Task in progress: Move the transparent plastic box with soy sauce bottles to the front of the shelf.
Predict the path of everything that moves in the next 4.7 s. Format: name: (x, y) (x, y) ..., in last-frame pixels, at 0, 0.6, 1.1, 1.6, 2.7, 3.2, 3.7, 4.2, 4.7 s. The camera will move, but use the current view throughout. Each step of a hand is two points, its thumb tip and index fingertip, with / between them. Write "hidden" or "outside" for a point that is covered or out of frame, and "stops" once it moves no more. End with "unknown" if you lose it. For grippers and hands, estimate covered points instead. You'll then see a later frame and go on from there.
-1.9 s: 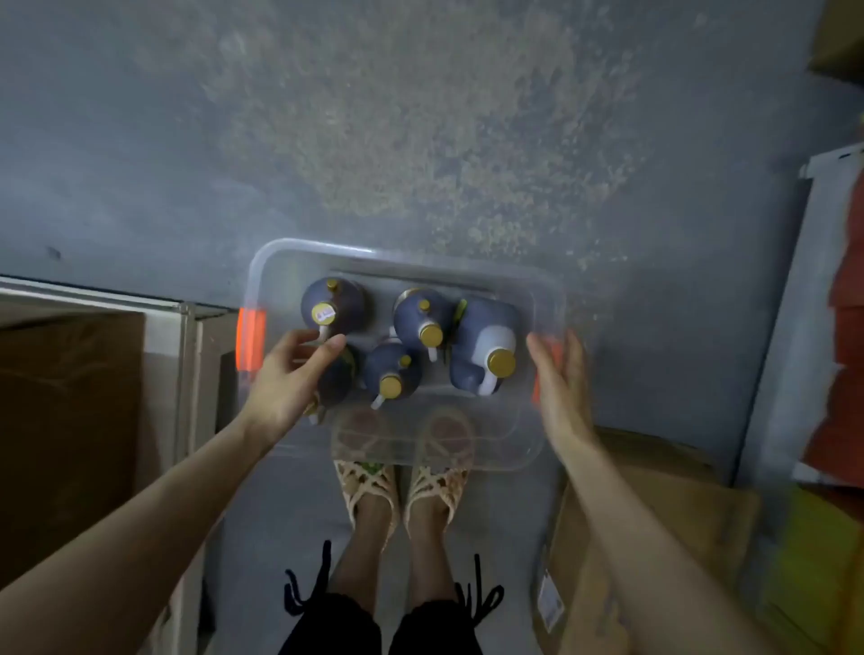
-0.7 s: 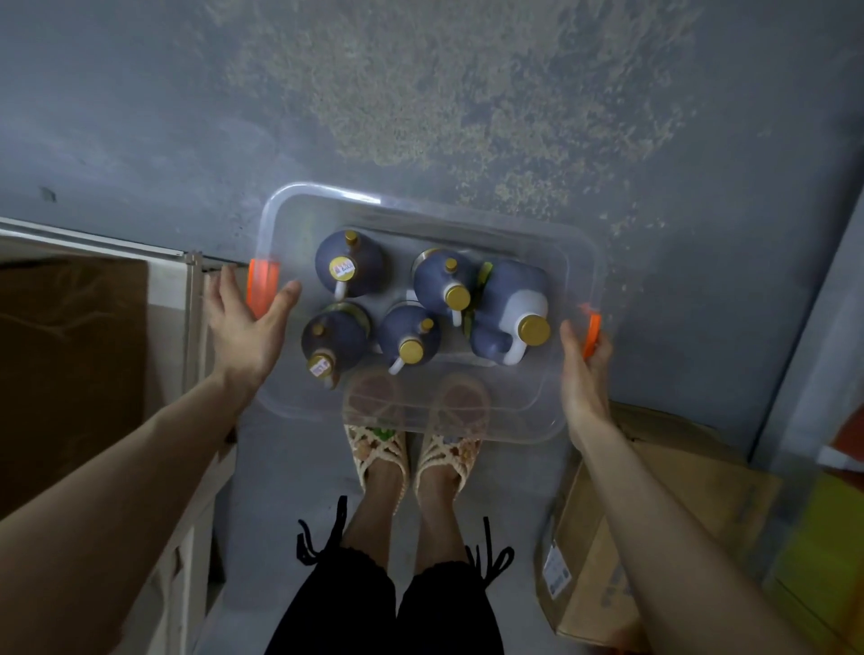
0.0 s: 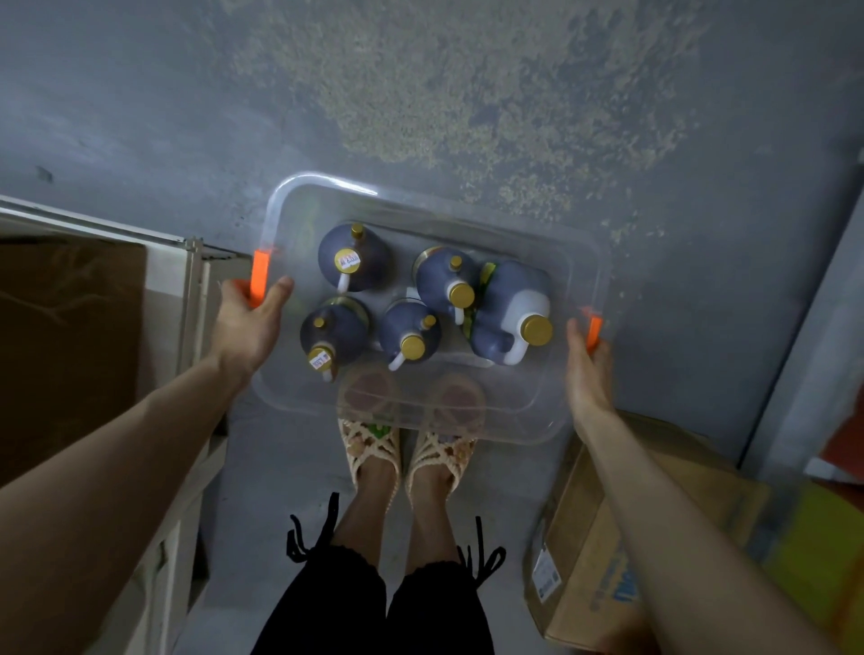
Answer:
transparent plastic box with orange latches: (429, 309) (433, 320) (574, 233) hidden hidden hidden hidden hidden hidden
soy sauce bottle with gold cap and red-yellow label: (448, 280) (456, 290) (683, 61) hidden hidden hidden hidden hidden hidden
soy sauce bottle with gold cap and red-yellow label: (409, 332) (416, 347) (511, 354) hidden hidden hidden hidden hidden hidden
right hand: (572, 319)/(584, 319) (607, 295)/(588, 334) outside unknown

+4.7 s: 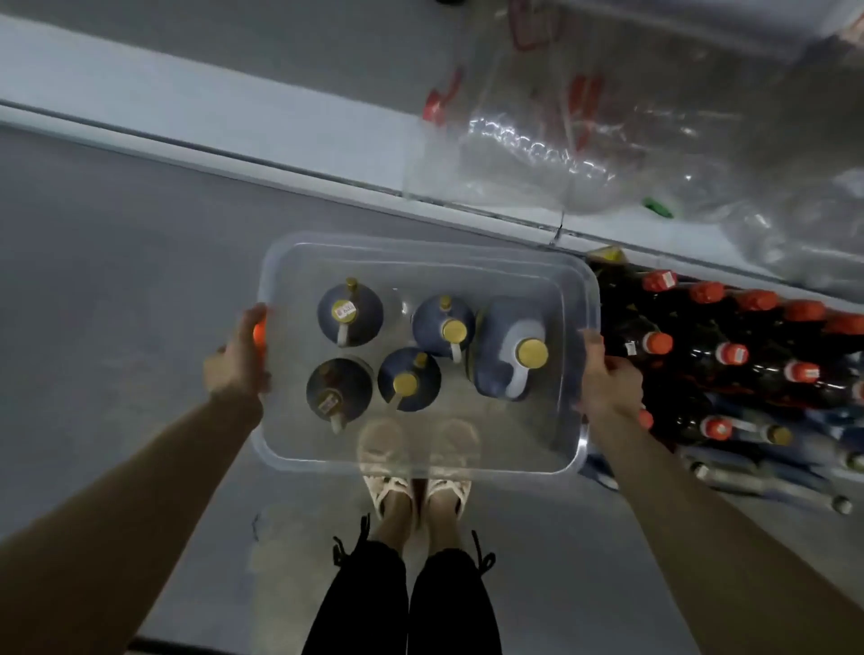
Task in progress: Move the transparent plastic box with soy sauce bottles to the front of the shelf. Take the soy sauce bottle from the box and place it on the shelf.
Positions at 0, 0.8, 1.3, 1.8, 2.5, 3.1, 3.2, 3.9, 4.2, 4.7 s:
transparent plastic box with orange latches: (425, 354) (461, 320) (464, 319) (464, 319) (459, 321) (459, 321) (459, 321) (459, 321) (459, 321) hidden
soy sauce bottle with gold cap and red-yellow label: (444, 325) (478, 299) (479, 297) (480, 299) (479, 302) (472, 298) (473, 298) (583, 284) hidden hidden
soy sauce bottle with gold cap and red-yellow label: (409, 378) (440, 342) (440, 342) (441, 341) (441, 341) (441, 341) (441, 341) (441, 341) (441, 341) hidden
left hand: (263, 302)/(267, 336) (359, 269)/(359, 293) (360, 266)/(362, 287) (358, 275)/(356, 290) (434, 320)/(429, 321) (431, 307)/(429, 303) (430, 306)/(429, 302) (511, 269)/(493, 249) unknown
right hand: (589, 322)/(580, 355) (579, 311)/(572, 335) (578, 312)/(572, 336) (580, 322)/(576, 329) (496, 329)/(503, 325) (469, 298)/(483, 287) (472, 298)/(484, 287) (602, 238)/(598, 229) unknown

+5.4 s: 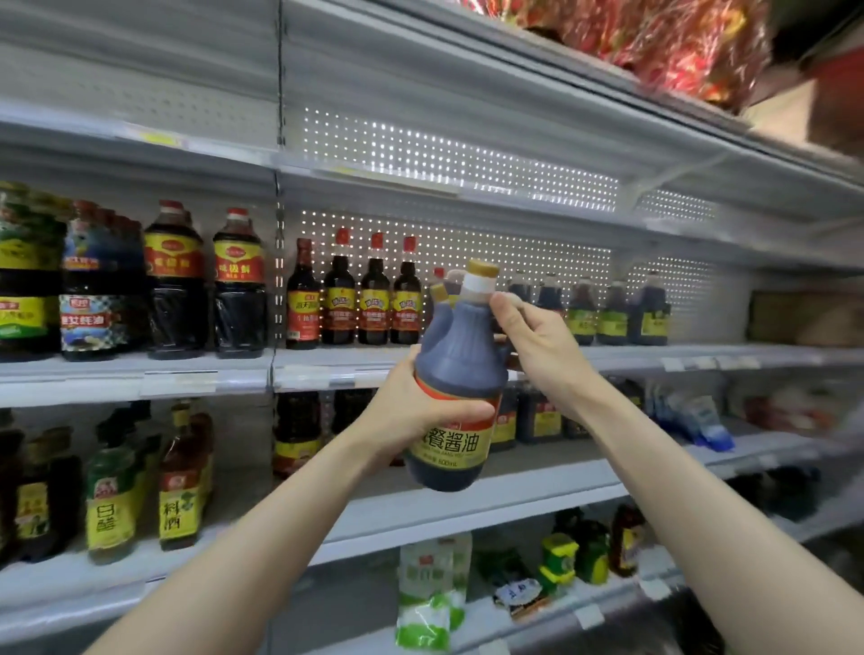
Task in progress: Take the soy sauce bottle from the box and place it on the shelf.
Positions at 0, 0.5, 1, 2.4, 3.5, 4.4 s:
soy sauce bottle with gold cap and red-yellow label: (458, 384) (683, 366) (696, 343) (604, 313) (594, 315) (595, 316)
left hand: (490, 414)/(468, 358) (721, 393)/(665, 342) (724, 362)/(677, 326) (619, 319)/(589, 303) (591, 313)/(575, 312) (593, 314)/(576, 313)
right hand: (494, 294)/(463, 300) (716, 284)/(687, 293) (719, 289)/(697, 296) (610, 278)/(605, 287) (607, 310)/(593, 308) (606, 311)/(591, 312)

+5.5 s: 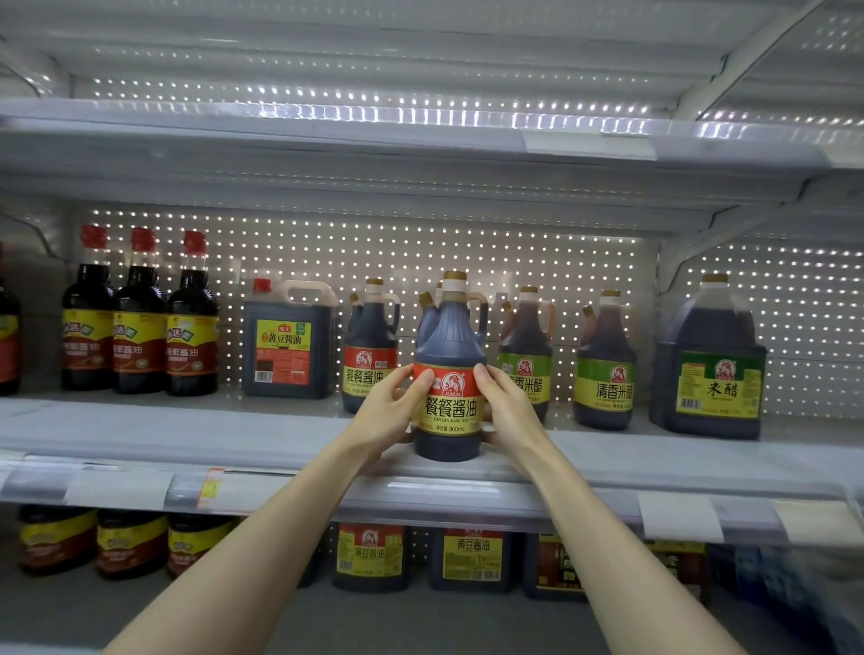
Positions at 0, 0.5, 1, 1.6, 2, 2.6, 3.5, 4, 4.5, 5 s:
left hand: (430, 371)/(429, 363) (429, 372)/(422, 362) (428, 373)/(423, 364) (401, 353)/(381, 333) (66, 391)/(104, 330) unknown
right hand: (474, 364)/(465, 361) (474, 363)/(465, 363) (473, 363)/(464, 362) (466, 334)/(474, 317) (208, 339)/(244, 315) unknown

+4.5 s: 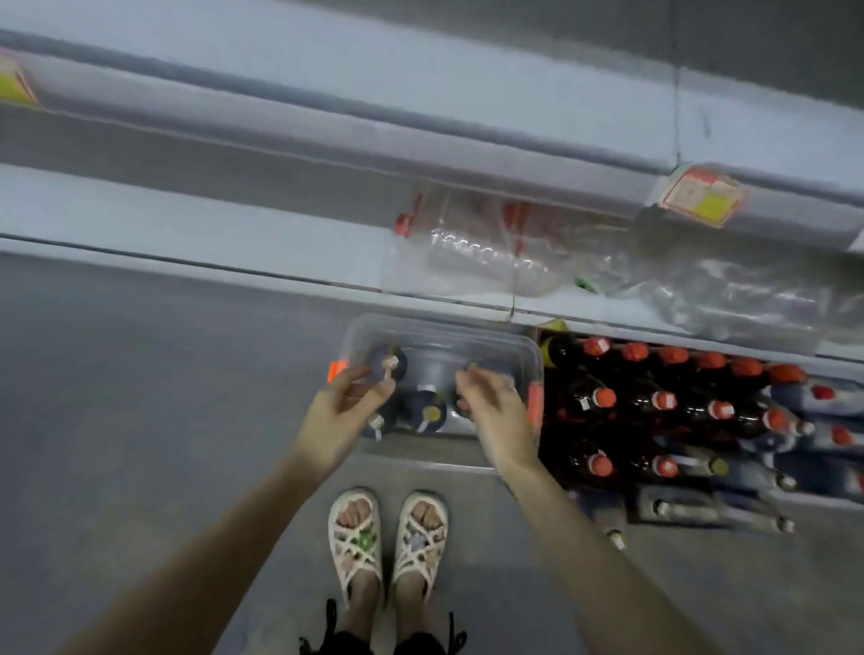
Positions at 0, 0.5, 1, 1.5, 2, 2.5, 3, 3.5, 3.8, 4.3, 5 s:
soy sauce bottle with gold cap and red-yellow label: (425, 411) (425, 411) (425, 409) (436, 415) (611, 412) hidden hidden hidden hidden hidden hidden
left hand: (385, 385)/(382, 369) (395, 413)/(394, 407) (392, 409)/(393, 408) (399, 412)/(398, 407) (594, 435)/(513, 355) unknown
right hand: (455, 374)/(457, 372) (429, 411)/(433, 411) (428, 410)/(432, 408) (447, 409)/(445, 414) (646, 335)/(637, 339) unknown

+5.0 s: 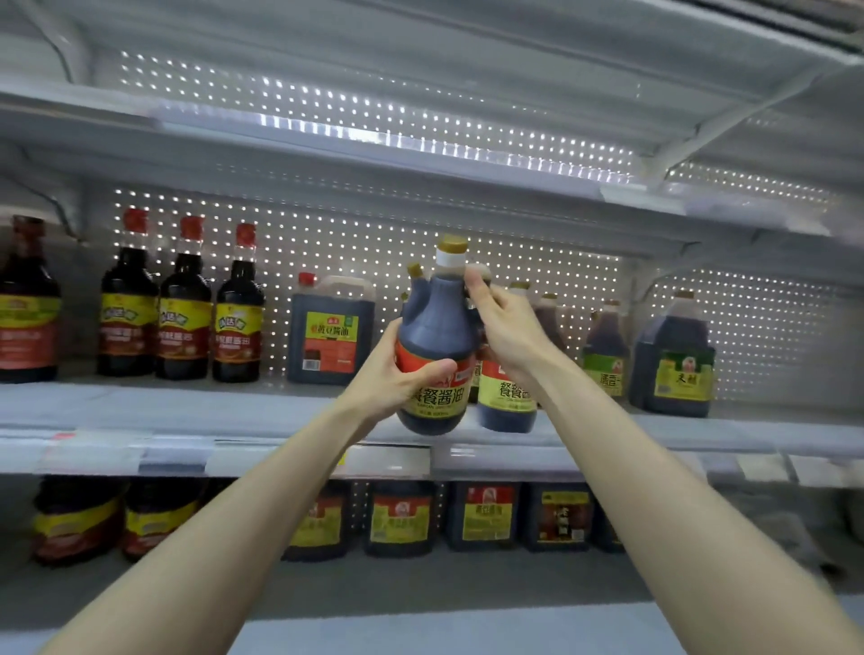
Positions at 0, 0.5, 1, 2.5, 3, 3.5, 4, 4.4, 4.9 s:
soy sauce bottle with gold cap and red-yellow label: (437, 343) (444, 352) (433, 356) (436, 357) (437, 357) (438, 357) (437, 356) (443, 356) (440, 366)
left hand: (453, 361)/(428, 321) (451, 356)/(430, 330) (438, 352)/(419, 334) (426, 362)/(411, 350) (428, 362)/(418, 351) (430, 366)/(412, 350) (428, 368)/(410, 351) (429, 362)/(404, 344) (400, 536)/(380, 498)
right hand: (467, 268)/(448, 287) (465, 287)/(445, 300) (458, 294)/(444, 301) (455, 364)/(453, 350) (458, 365)/(456, 349) (456, 366)/(458, 350) (454, 366)/(457, 351) (465, 368)/(472, 348) (452, 507)/(447, 504)

